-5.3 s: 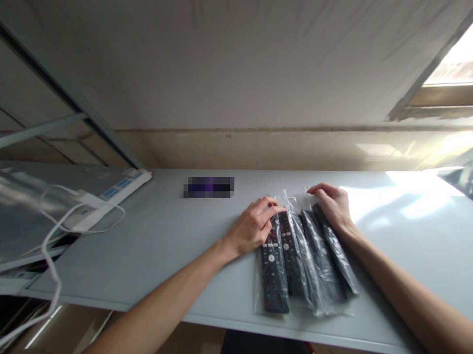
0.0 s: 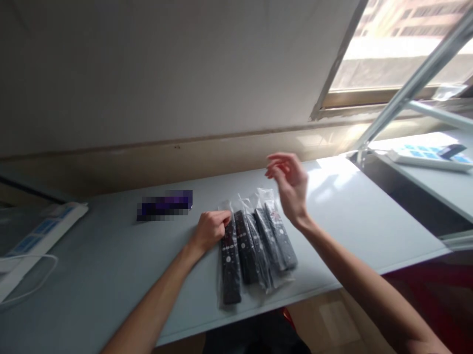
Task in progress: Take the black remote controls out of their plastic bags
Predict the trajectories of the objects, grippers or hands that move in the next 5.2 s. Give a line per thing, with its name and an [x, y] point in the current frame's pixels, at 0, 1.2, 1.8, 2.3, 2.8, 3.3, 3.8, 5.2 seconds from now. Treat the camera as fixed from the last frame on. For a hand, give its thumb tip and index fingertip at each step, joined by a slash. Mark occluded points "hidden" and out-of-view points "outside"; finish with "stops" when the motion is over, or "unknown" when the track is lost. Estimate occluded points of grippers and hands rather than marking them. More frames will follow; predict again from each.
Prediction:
left hand: [222, 224]/[224, 229] [233, 220]/[243, 217] [215, 226]/[218, 233] [211, 226]/[213, 229] [212, 225]/[213, 230] [213, 226]/[214, 230] [212, 228]/[213, 231] [225, 219]/[230, 229]
right hand: [261, 173]/[255, 167] [262, 196]/[254, 194] [261, 195]/[255, 194] [268, 188]/[262, 188] [263, 193]/[257, 193] [264, 194]/[258, 194] [264, 193]/[258, 194] [259, 200]/[255, 196]

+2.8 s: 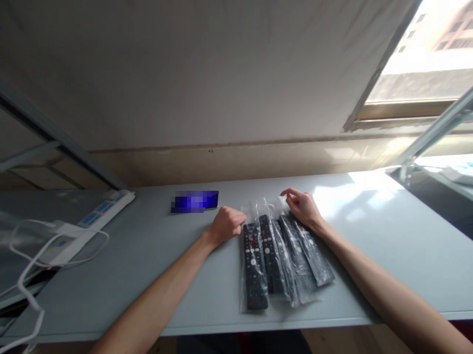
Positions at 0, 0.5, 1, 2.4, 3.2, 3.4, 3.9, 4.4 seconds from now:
left hand: [233, 225]/[235, 229] [233, 226]/[235, 229] [233, 228]/[234, 230] [247, 219]/[251, 230] [268, 233]/[280, 224] [269, 235]/[281, 224] [252, 213]/[251, 198] [245, 206]/[241, 193]

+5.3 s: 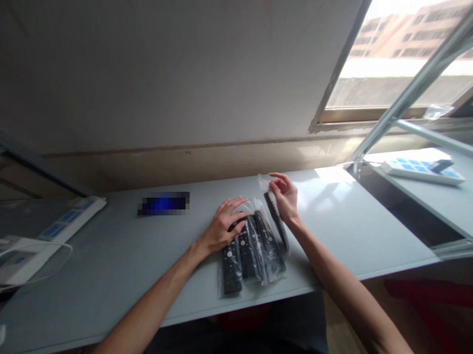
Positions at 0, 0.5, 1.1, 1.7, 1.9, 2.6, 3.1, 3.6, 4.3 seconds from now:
black remote control: [276, 220] [261, 215] [241, 203] [242, 201] [240, 200] [240, 190] [227, 174] [217, 184] [219, 192]
clear plastic bag: [273, 211] [257, 203] [230, 194] [232, 197] [230, 197] [232, 192] [225, 178] [264, 150] [265, 189]
left hand: [242, 222]/[251, 216] [265, 218]/[262, 202] [229, 199]/[229, 195] [222, 196]/[226, 197] [225, 198]/[220, 196] [205, 192]/[213, 190] [212, 193]/[211, 192] [209, 191]/[205, 192] [221, 204]/[218, 190]
right hand: [270, 183]/[269, 177] [256, 175]/[257, 175] [248, 198]/[238, 201] [242, 204]/[246, 204] [245, 201]/[252, 208] [261, 179]/[260, 186] [235, 140]/[234, 147] [302, 124]/[299, 132] [294, 186]/[299, 179]

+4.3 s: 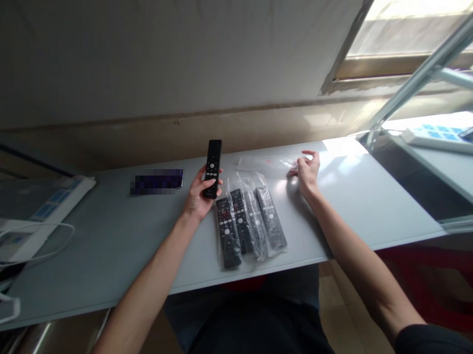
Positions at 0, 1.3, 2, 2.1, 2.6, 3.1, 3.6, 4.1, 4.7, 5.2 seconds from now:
black remote control: [212, 168] [217, 171] [241, 177] [243, 180] [290, 182] [293, 185] [292, 203] [294, 211] [282, 209] [283, 219]
clear plastic bag: [265, 164] [293, 167] stops
left hand: [215, 182]/[212, 166] [213, 183]/[217, 169] [234, 194]/[234, 180] [236, 195]/[236, 182] [233, 190]/[240, 192] [239, 197]/[244, 201] [240, 201]/[244, 201] stops
right hand: [298, 160]/[304, 153] [270, 181]/[267, 173] [266, 172]/[257, 178] [266, 169]/[259, 182] [292, 160]/[285, 174] [288, 167]/[288, 166] [282, 185]/[285, 181] [290, 192]/[291, 190] [274, 190]/[276, 182] [249, 188]/[253, 190]

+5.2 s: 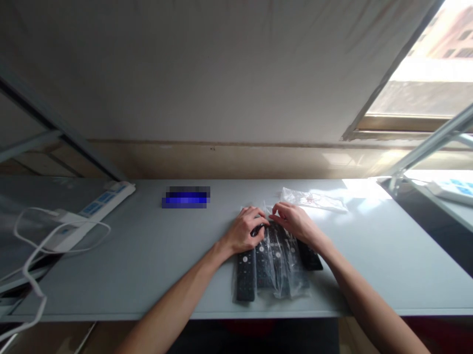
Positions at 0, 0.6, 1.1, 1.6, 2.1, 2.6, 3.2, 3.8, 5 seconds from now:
black remote control: [293, 259] [293, 259] [293, 259] [292, 251] [287, 254] [285, 257] [262, 210] [267, 205] [249, 194]
clear plastic bag: [293, 255] [293, 255] [293, 255] [293, 246] [287, 248] [282, 250] [256, 202] [260, 204] [274, 177]
left hand: [263, 228]/[270, 227] [260, 226]/[265, 230] [260, 226]/[265, 232] [261, 227]/[266, 231] [270, 245]/[283, 226] [267, 242]/[281, 233] [244, 211]/[243, 195] [236, 194]/[235, 194] [240, 199]/[237, 197]
right hand: [272, 215]/[275, 218] [277, 214]/[279, 218] [278, 213]/[282, 217] [289, 204]/[290, 211] [286, 204]/[285, 213] [277, 210]/[275, 218] [268, 225]/[268, 205] [283, 203]/[283, 210] [288, 141]/[284, 158]

